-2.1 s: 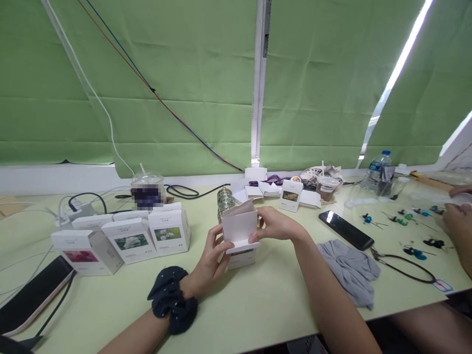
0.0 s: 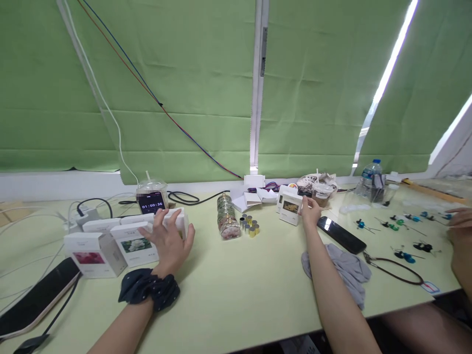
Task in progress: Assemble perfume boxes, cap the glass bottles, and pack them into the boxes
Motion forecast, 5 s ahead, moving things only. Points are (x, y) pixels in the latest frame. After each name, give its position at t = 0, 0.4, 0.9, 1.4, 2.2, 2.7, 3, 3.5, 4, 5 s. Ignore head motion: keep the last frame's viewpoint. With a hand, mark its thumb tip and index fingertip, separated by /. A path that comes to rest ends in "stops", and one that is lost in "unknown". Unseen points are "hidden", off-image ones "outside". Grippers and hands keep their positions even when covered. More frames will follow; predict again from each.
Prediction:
white perfume box with light green picture: (173, 225) (175, 233) (173, 236) (172, 237) (185, 260) (184, 263) (187, 256) (201, 258) (202, 259) (183, 259)
white cardboard insert: (252, 198) (252, 198) (252, 198) (250, 199) (256, 193) (242, 202) (233, 201) (236, 201) (215, 218) (218, 235)
left hand: (191, 225)/(180, 210) (187, 226)/(169, 212) (189, 235)/(181, 221) (187, 240)/(176, 229) (201, 248)/(186, 237) (204, 250)/(186, 235) (205, 248)/(197, 230) (201, 249)/(206, 245) (199, 251)/(207, 251) (208, 258)/(219, 256)
right hand: (306, 196)/(305, 199) (311, 209)/(300, 211) (264, 214)/(261, 207) (260, 207)/(258, 206) (270, 202)/(271, 204) (256, 204)/(262, 204) (250, 207)/(252, 206) (254, 204)/(257, 203) (242, 211)/(243, 205) (233, 215)/(235, 219)

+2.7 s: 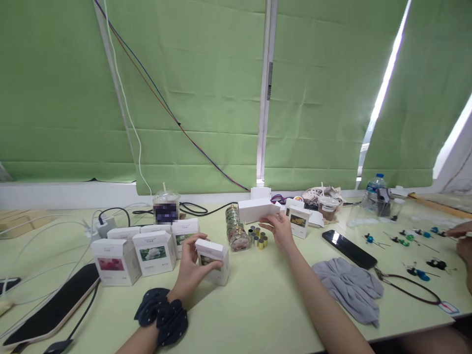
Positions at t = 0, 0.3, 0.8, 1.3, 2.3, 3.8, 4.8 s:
white perfume box with light green picture: (212, 263) (214, 259) (228, 260) (228, 262) (210, 262) (223, 255) (234, 263)
white cardboard insert: (258, 210) (251, 210) (254, 210) (241, 223) (243, 238) (223, 236) (233, 244)
left hand: (219, 258)/(202, 242) (219, 256)/(211, 238) (216, 257)/(221, 253) (214, 259)/(223, 258) (223, 266)/(234, 264) (213, 254)/(212, 248) (217, 261)/(215, 245)
right hand: (267, 214)/(272, 214) (261, 217)/(263, 216) (266, 214)/(267, 213) (256, 220)/(255, 214) (247, 224)/(248, 228) (249, 227)/(244, 228) (244, 261)/(237, 253)

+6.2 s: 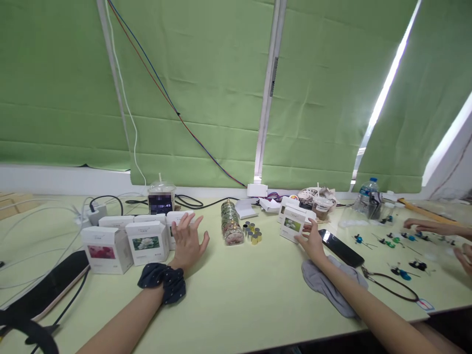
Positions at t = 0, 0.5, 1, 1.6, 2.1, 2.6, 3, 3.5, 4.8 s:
white perfume box with light green picture: (179, 227) (182, 228) (188, 226) (191, 228) (196, 226) stops
white cardboard insert: (246, 209) (246, 209) (246, 209) (245, 206) (255, 197) (267, 246) (263, 250) (259, 253) (242, 245)
left hand: (205, 232)/(204, 218) (198, 228)/(192, 212) (200, 231)/(199, 219) (202, 230)/(193, 216) (204, 229)/(194, 212) (238, 265)/(226, 226) (243, 269)/(237, 246) (242, 275)/(239, 256) (229, 240)/(251, 254)
right hand: (295, 232)/(306, 218) (295, 228)/(294, 216) (261, 221)/(256, 212) (256, 218)/(254, 218) (260, 215)/(258, 216) (271, 255)/(269, 260) (261, 263)/(263, 265) (257, 265)/(267, 234) (260, 258)/(273, 241)

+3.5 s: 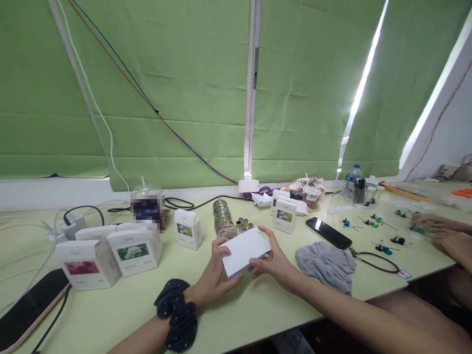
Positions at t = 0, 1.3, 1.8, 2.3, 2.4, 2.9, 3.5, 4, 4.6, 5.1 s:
white perfume box with light green picture: (187, 230) (187, 230) (187, 230) (188, 231) (188, 230) (203, 235) (255, 264) stops
white cardboard insert: (244, 252) (234, 246) (233, 249) (246, 238) (247, 237) (256, 231) (260, 217) (265, 224) (270, 231) (268, 231)
left hand: (238, 272)/(233, 254) (221, 240)/(245, 251) (218, 241)/(238, 243) (193, 226)/(178, 208) (191, 226)/(178, 209) (204, 232)/(200, 224) (251, 263)/(253, 254) (248, 266)/(257, 263) (241, 264)/(254, 259) (245, 264)/(244, 247)
right hand: (251, 261)/(260, 229) (253, 254)/(266, 236) (252, 254)/(258, 250) (264, 240)/(270, 239) (265, 238)/(271, 237) (271, 232)/(274, 232) (271, 227)/(275, 225) (271, 233)/(272, 228) (280, 235)/(275, 230) (279, 237)/(273, 233)

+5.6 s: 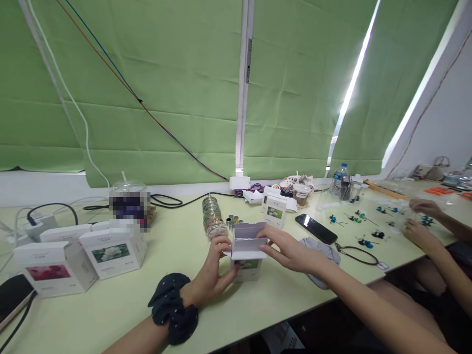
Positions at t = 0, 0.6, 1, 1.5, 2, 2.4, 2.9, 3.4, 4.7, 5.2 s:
white perfume box with light green picture: (248, 265) (247, 265) (245, 259) (269, 225) (274, 222) stops
white perfume box with dark green picture: (113, 252) (113, 252) (113, 252) (113, 252) (113, 252) (113, 252) (111, 252) (111, 254) (189, 250) (194, 251)
white cardboard insert: (253, 197) (253, 197) (253, 197) (253, 197) (253, 197) (253, 197) (251, 199) (250, 199) (231, 270) (230, 273)
left hand: (233, 264)/(233, 252) (233, 263)/(233, 248) (233, 260)/(230, 243) (232, 256)/(230, 240) (228, 258)/(228, 242) (210, 272)/(216, 262) (141, 239)/(114, 226) (130, 238)/(119, 236) (192, 238)/(186, 240) (197, 240)/(189, 231)
right hand: (262, 248)/(255, 244) (260, 252)/(259, 256) (261, 263)/(254, 252) (277, 223)/(280, 222) (284, 227)/(289, 224) (260, 252)/(255, 248) (247, 209)/(246, 202) (252, 205)/(250, 200) (247, 296)/(239, 248) (242, 295)/(234, 256)

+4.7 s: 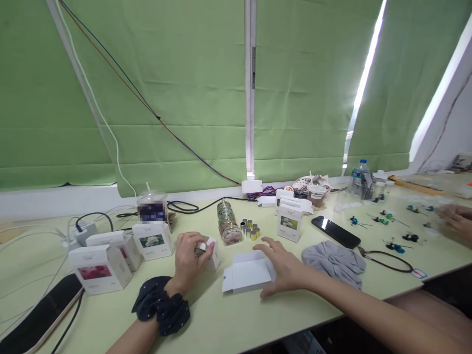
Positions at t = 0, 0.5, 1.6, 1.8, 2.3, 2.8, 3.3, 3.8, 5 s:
white perfume box with dark green picture: (207, 253) (214, 253) (219, 257) (222, 260) (242, 269) (247, 272) (236, 273) (235, 267) (243, 264)
white cardboard insert: (249, 272) (248, 275) (256, 284) (260, 254) (232, 223) (224, 235) (229, 242) (226, 245) (241, 253)
left hand: (210, 241)/(204, 242) (215, 243)/(207, 235) (211, 250)/(211, 253) (214, 252)/(215, 255) (227, 262)/(227, 263) (226, 264)/(232, 246) (228, 264)/(223, 250) (227, 258)/(219, 242) (230, 266)/(232, 262)
right hand: (265, 299)/(255, 250) (260, 298)/(250, 258) (282, 298)/(259, 265) (277, 271)/(261, 242) (222, 246)/(229, 209) (216, 282)/(215, 220) (225, 279)/(221, 228) (227, 268)/(224, 229) (250, 271)/(243, 255)

